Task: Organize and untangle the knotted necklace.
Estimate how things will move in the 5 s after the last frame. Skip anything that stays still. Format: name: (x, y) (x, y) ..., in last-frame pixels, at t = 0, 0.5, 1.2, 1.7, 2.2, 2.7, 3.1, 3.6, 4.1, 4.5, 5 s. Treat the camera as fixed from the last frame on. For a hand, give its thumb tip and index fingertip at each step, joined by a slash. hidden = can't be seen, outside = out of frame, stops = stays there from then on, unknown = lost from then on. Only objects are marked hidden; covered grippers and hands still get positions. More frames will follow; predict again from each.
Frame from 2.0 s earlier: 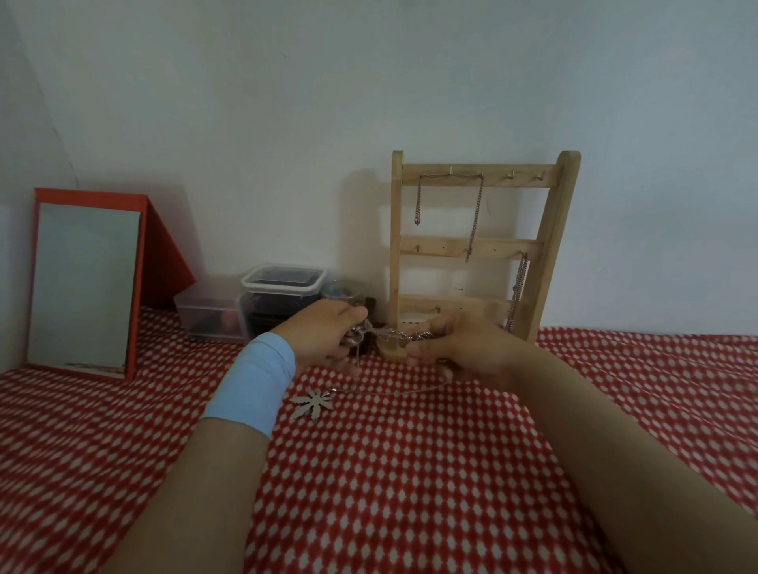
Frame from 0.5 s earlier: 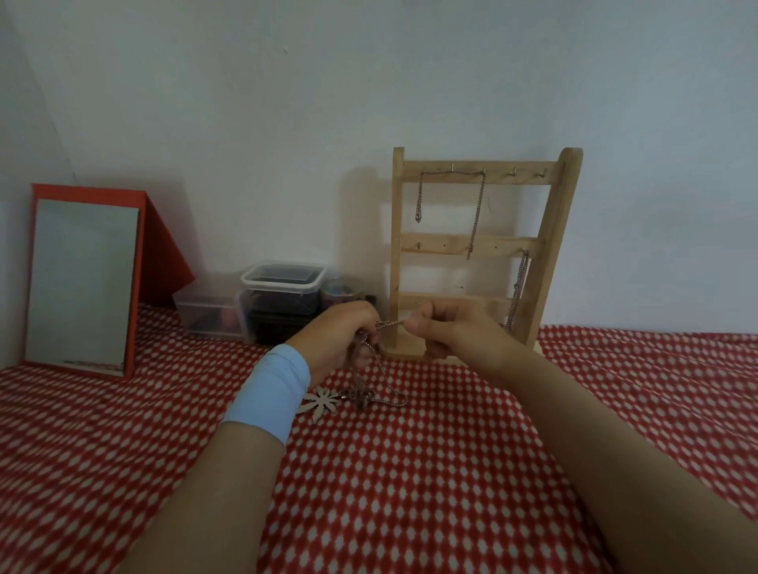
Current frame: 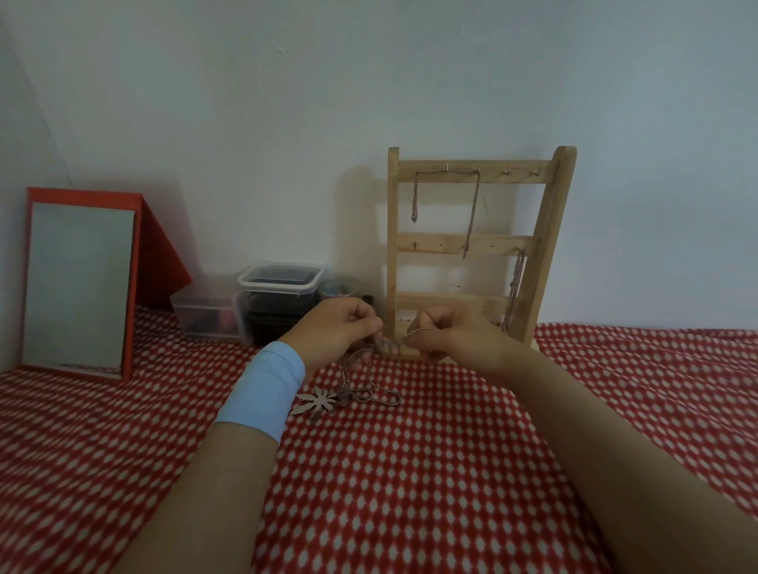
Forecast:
tangled silver necklace with leaf and ring pendants: (361, 369) (388, 386) (408, 394) (390, 390) (391, 370) (391, 360) (397, 366) (404, 370) (408, 366) (384, 352) (377, 345)
left hand: (380, 322)/(381, 334) (404, 380)/(408, 367) (414, 389)/(416, 381) (410, 365)/(409, 367) (394, 328)/(403, 341) (379, 317)/(394, 327) (384, 318)/(394, 334) (417, 323)/(426, 333) (415, 343)/(389, 329) (396, 322)/(375, 311) (388, 311)/(370, 298)
right hand: (406, 342)/(428, 345) (409, 309)/(421, 323) (431, 353)/(422, 353) (409, 373)/(407, 369) (414, 326)/(412, 338) (421, 310)/(414, 311) (430, 322)/(424, 293) (411, 315)/(405, 294) (421, 297)/(415, 333) (400, 338)/(431, 332) (406, 354)/(393, 342)

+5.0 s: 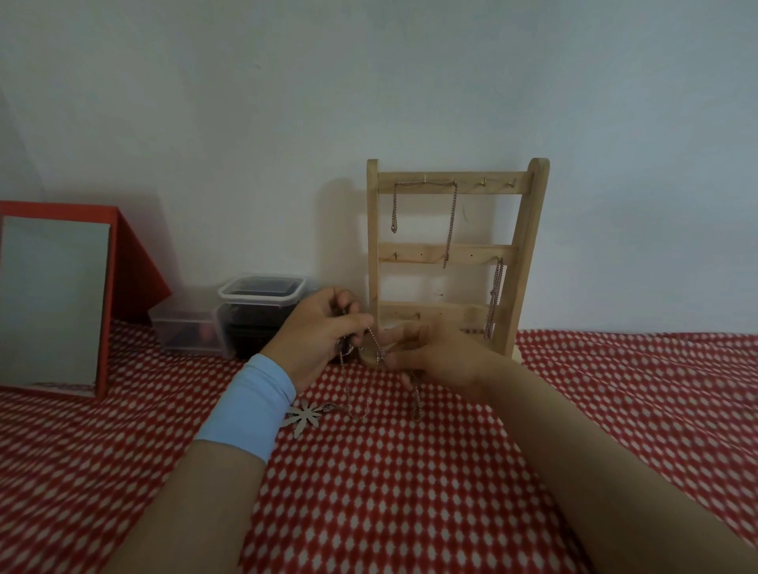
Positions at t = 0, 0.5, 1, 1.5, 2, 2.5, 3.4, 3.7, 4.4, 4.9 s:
tangled silver necklace with leaf and ring pendants: (359, 356) (358, 357) (364, 362) (360, 374) (367, 389) (373, 388) (362, 380) (364, 376) (365, 382) (360, 392)
left hand: (369, 322)/(350, 310) (354, 332)/(333, 330) (371, 339)/(381, 332) (355, 349)/(363, 356) (396, 351)/(392, 342) (392, 366)/(396, 366) (378, 339)/(382, 358) (372, 331)/(377, 349) (380, 326)/(385, 348) (381, 331)/(388, 347)
right hand: (388, 364)/(375, 353) (401, 323)/(397, 334) (385, 334)/(377, 334) (395, 336)/(387, 347) (389, 321)/(383, 328) (391, 325)/(381, 314) (394, 322)/(388, 344) (390, 325)/(397, 344) (386, 329)/(382, 326) (380, 348)/(371, 346)

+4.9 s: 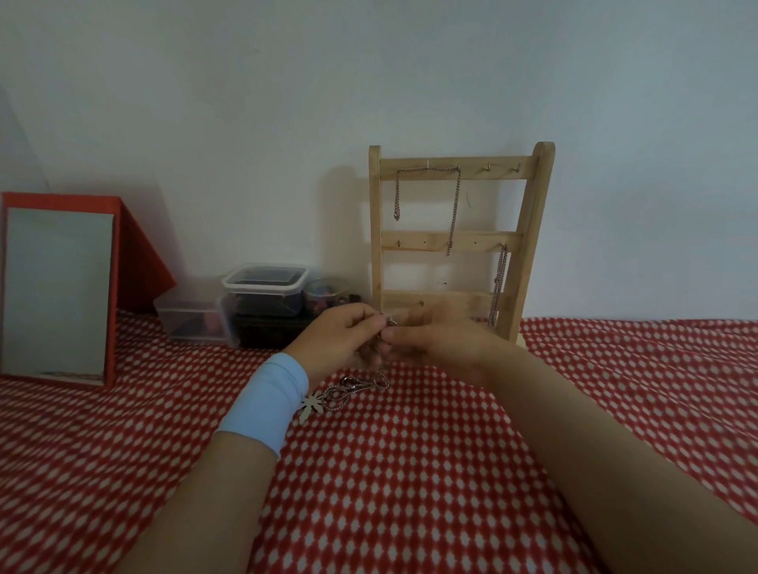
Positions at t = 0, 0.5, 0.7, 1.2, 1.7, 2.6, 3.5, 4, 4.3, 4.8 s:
tangled silver necklace with leaf and ring pendants: (364, 379) (379, 371) (387, 373) (390, 374) (380, 371) (382, 375) (371, 376) (370, 373) (363, 373) (341, 349)
left hand: (384, 319)/(391, 334) (370, 324)/(365, 340) (367, 311)/(369, 326) (367, 308)/(369, 315) (387, 313)/(392, 316) (383, 312)/(385, 310) (382, 302)/(390, 322) (395, 312)/(397, 342) (387, 329)/(395, 347) (364, 307)/(370, 322)
right hand: (383, 335)/(375, 333) (384, 313)/(396, 330) (390, 309)/(390, 329) (392, 306)/(375, 316) (390, 307)/(387, 294) (393, 302)/(383, 295) (378, 320)/(379, 320) (387, 330)/(389, 343) (414, 320)/(422, 316) (432, 298)/(419, 292)

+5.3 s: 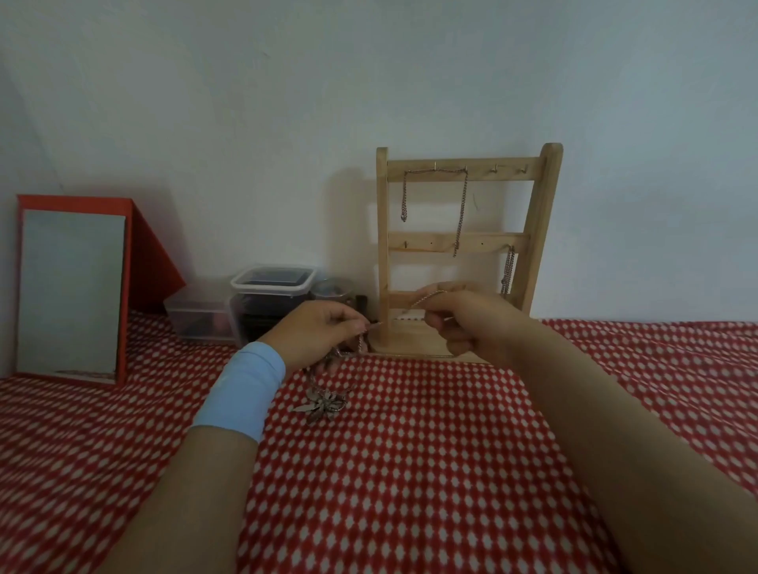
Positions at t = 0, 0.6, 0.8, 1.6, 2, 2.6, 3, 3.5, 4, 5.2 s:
tangled silver necklace with leaf and ring pendants: (334, 362) (377, 446) (375, 444) (366, 389) (359, 392) (351, 392) (346, 391) (375, 367) (345, 349) (392, 363)
left hand: (362, 320)/(370, 328) (353, 385)/(359, 368) (348, 395)/(345, 390) (292, 387)/(285, 387) (345, 374)/(350, 366) (358, 371)/(361, 366) (348, 339)/(359, 345) (385, 335)/(397, 352) (333, 341)/(341, 347) (397, 315)/(405, 303)
right hand: (424, 305)/(408, 308) (398, 378)/(424, 380) (396, 375)/(402, 383) (402, 351)/(404, 359) (405, 377)/(399, 375) (365, 398)/(361, 388) (351, 394)/(347, 392) (428, 275)/(417, 285) (426, 272)/(410, 282) (408, 283)/(394, 300)

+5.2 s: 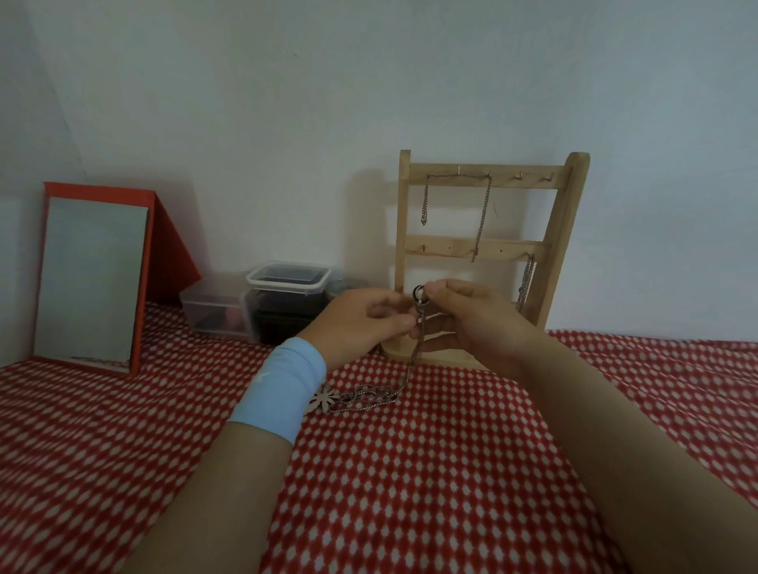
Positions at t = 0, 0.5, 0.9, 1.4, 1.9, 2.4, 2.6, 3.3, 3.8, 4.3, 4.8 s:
left hand: (413, 318)/(421, 306) (407, 318)/(405, 321) (411, 308)/(420, 309) (403, 314)/(413, 327) (397, 317)/(406, 337) (412, 315)/(411, 322) (402, 329)/(410, 326) (392, 324)/(403, 331) (397, 314)/(408, 329) (395, 313)/(400, 328) (399, 311)/(410, 306)
right hand: (425, 286)/(410, 304) (435, 281)/(426, 300) (434, 274)/(425, 292) (420, 303)/(432, 302) (413, 325)/(403, 320) (411, 317)/(409, 329) (413, 324)/(409, 334) (427, 294)/(416, 311) (415, 313)/(412, 329) (407, 324)/(425, 320) (411, 309)/(422, 319)

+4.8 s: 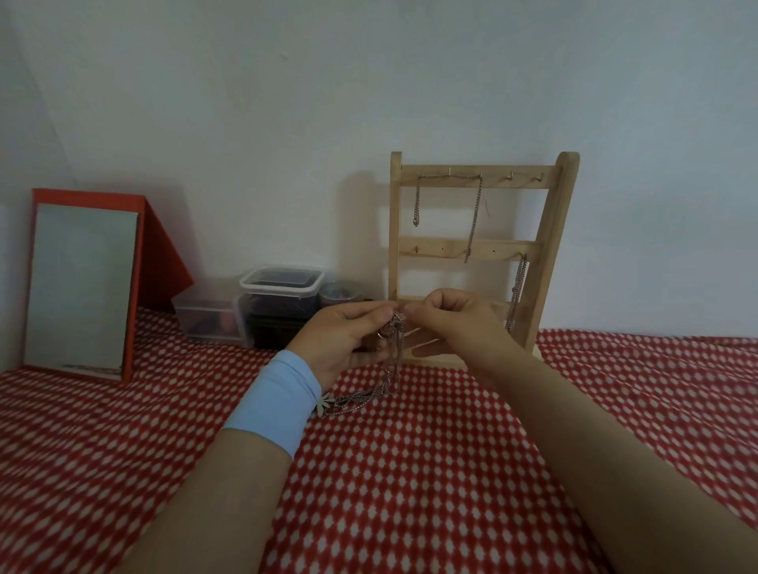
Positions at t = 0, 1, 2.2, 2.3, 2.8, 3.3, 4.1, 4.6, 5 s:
left hand: (393, 313)/(404, 308) (411, 325)/(417, 324) (412, 321)/(426, 311) (409, 321)/(422, 314) (392, 327)/(402, 329) (393, 343)/(401, 340) (398, 325)/(399, 341) (382, 307)/(387, 338) (392, 305)/(402, 325)
right hand: (405, 311)/(416, 320) (412, 295)/(400, 314) (409, 315)/(403, 309) (411, 315)/(409, 312) (403, 318)/(405, 306) (395, 328)/(397, 327) (401, 322)/(399, 331) (408, 312)/(407, 317) (404, 302)/(401, 318)

